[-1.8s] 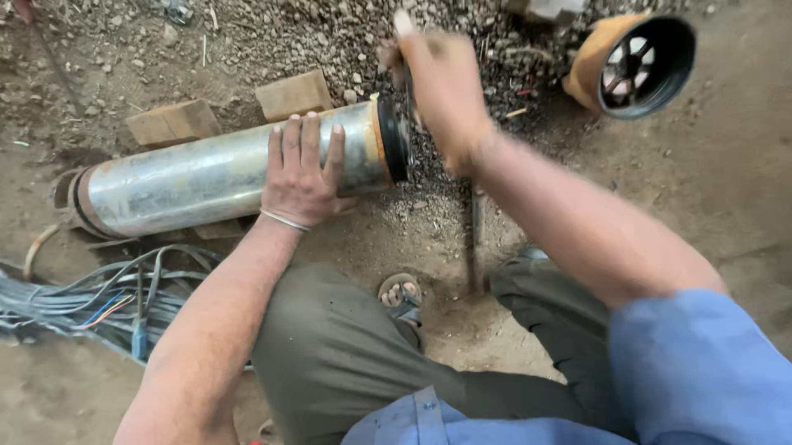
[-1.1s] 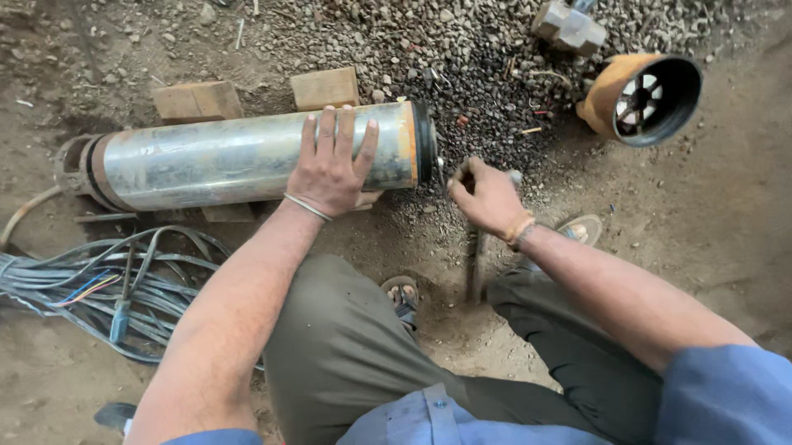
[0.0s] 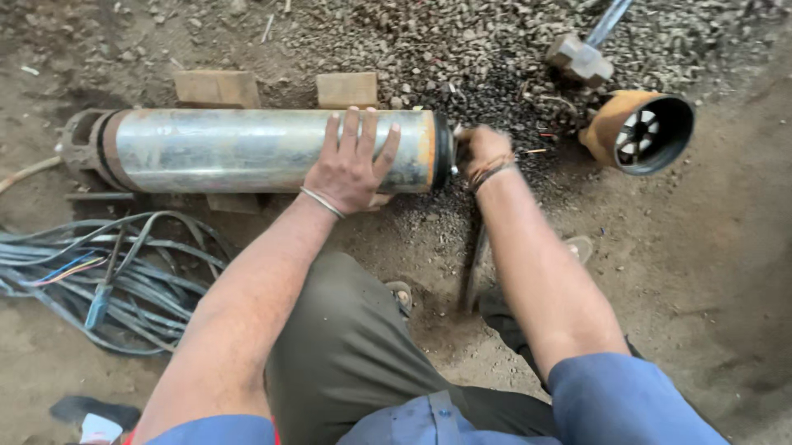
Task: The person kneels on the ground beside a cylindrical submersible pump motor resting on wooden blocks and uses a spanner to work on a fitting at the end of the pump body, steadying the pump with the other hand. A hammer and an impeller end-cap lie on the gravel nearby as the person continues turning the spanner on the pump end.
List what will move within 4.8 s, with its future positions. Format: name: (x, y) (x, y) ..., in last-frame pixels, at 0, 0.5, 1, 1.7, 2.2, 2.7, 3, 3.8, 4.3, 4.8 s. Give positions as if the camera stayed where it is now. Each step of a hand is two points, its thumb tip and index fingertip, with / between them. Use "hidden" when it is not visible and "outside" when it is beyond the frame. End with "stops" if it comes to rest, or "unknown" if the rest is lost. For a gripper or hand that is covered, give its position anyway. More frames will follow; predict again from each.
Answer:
silver combination spanner: (455, 156) (504, 211) (490, 235) hidden hidden hidden hidden (519, 182) (509, 203) (500, 196)
left hand: (395, 189)/(399, 128) (400, 176)/(412, 136) (407, 197)/(418, 140) (405, 196)/(414, 133) (431, 173)/(396, 124) (429, 157)/(397, 123) (426, 156)/(399, 117) (436, 169)/(408, 138) stops
right hand: (463, 127)/(463, 123) (542, 214)/(501, 226) (496, 245)/(485, 260) (461, 178)/(468, 179) unknown

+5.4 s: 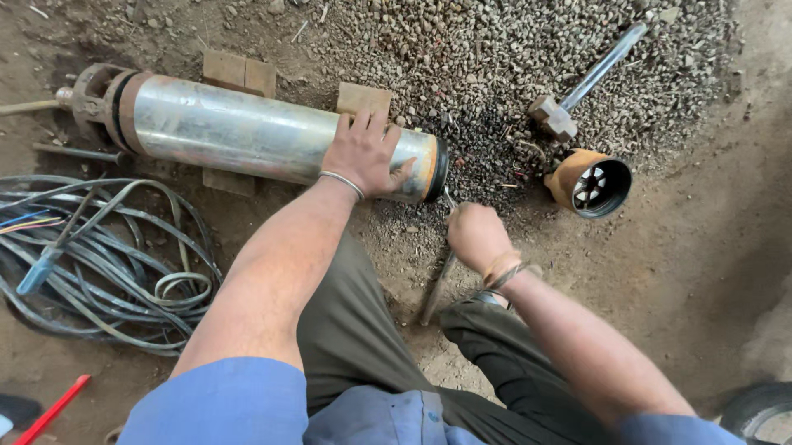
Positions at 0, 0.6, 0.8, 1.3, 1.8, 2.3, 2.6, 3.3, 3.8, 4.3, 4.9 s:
silver combination spanner: (454, 210) (441, 201) (440, 199) (446, 199) (467, 212) (469, 210) (457, 207) (445, 214) (443, 201) (444, 199) (471, 207)
right hand: (452, 210)/(458, 224) (420, 205)/(442, 188) (426, 202)/(437, 191) (434, 203)/(439, 198) (454, 218)/(461, 214) (454, 211)/(449, 229) (448, 219)/(451, 232) (446, 224)/(448, 229) (427, 204)/(430, 204) (435, 203)/(435, 203) (469, 212)/(463, 215)

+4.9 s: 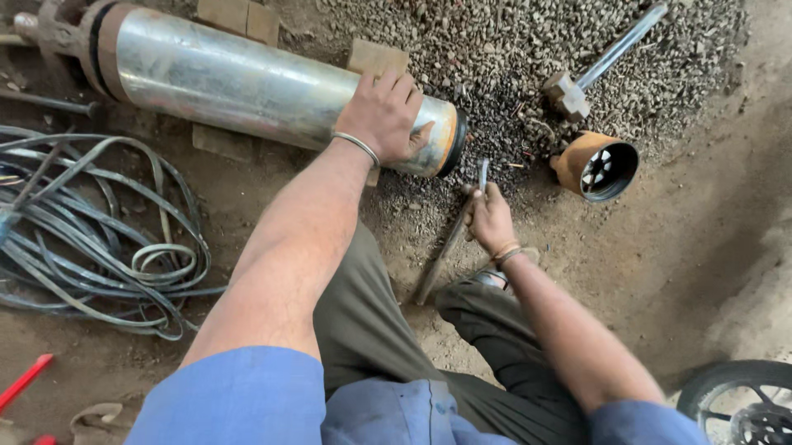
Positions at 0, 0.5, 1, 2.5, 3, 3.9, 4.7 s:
silver combination spanner: (483, 184) (484, 178) (467, 188) (481, 181) (486, 167) (471, 178) (457, 171)
right hand: (480, 189)/(472, 193) (484, 178)/(470, 194) (468, 187)/(465, 202) (486, 188)/(480, 198) (487, 168)/(485, 185) (467, 179)/(470, 197) (436, 171)/(446, 161)

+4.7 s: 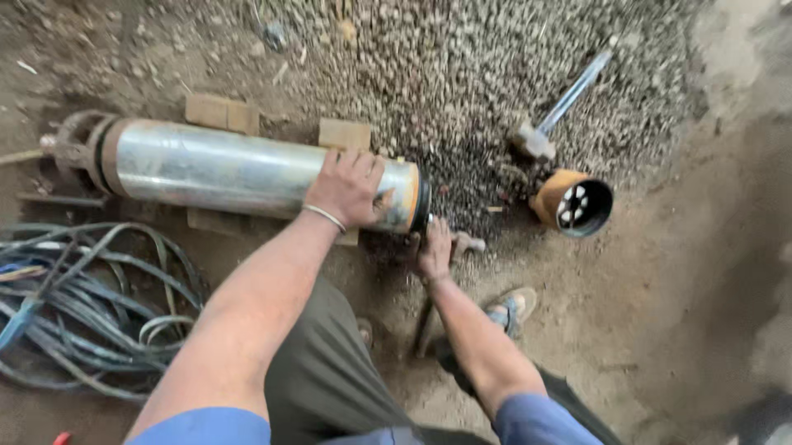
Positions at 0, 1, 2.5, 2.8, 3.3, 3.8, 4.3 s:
silver combination spanner: (432, 225) (447, 236) (432, 232) (437, 236) (437, 232) (439, 233) (433, 236)
right hand: (412, 227)/(421, 217) (447, 242)/(438, 241) (432, 254)/(436, 244) (437, 248)/(432, 249) (438, 250)/(438, 255) (434, 257)/(435, 255) (429, 243)/(430, 252)

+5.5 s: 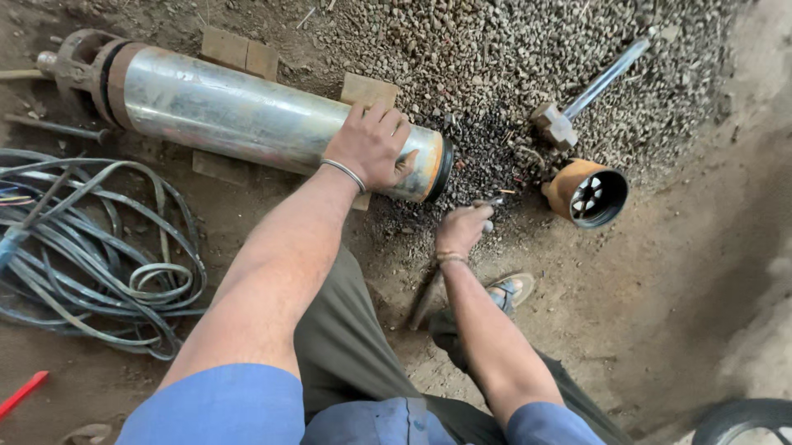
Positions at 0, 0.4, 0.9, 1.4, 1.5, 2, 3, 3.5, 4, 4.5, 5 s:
silver combination spanner: (485, 205) (462, 207) (483, 210) (484, 200) (486, 192) (467, 194) (447, 200) (442, 210) (442, 199) (447, 184) (478, 149)
right hand: (454, 206)/(465, 198) (458, 213)/(459, 193) (468, 203)/(452, 196) (469, 192)/(454, 190) (469, 191)/(454, 192) (467, 202)/(471, 217) (429, 204)/(430, 193) (432, 235)/(433, 223) (447, 190)/(455, 186) (455, 151)/(445, 162) (525, 120)/(486, 132)

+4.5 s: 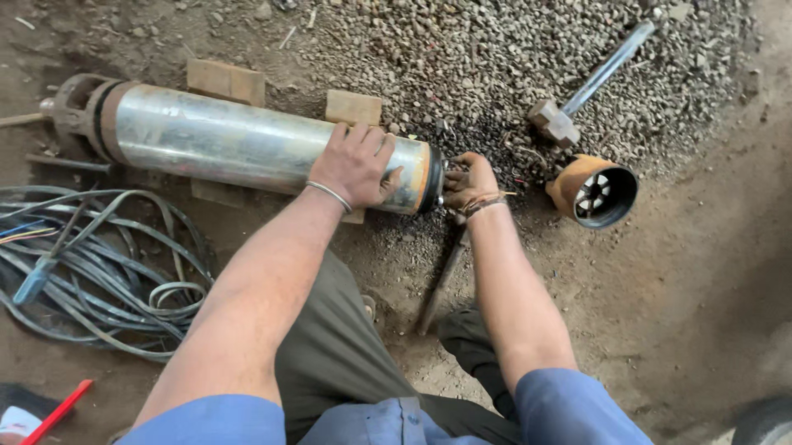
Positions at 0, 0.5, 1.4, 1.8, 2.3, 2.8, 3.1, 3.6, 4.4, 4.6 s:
silver combination spanner: (445, 189) (469, 157) (440, 232) (448, 196) (477, 176) (452, 199) (473, 153) (452, 173) (507, 177) (510, 196)
right hand: (451, 156)/(442, 167) (514, 125)/(475, 140) (436, 265)/(457, 264) (440, 192)/(442, 195) (513, 142)/(485, 179) (443, 215)/(436, 211) (506, 145)/(475, 149) (463, 206)/(444, 217) (501, 171)/(489, 174) (511, 194)/(497, 191)

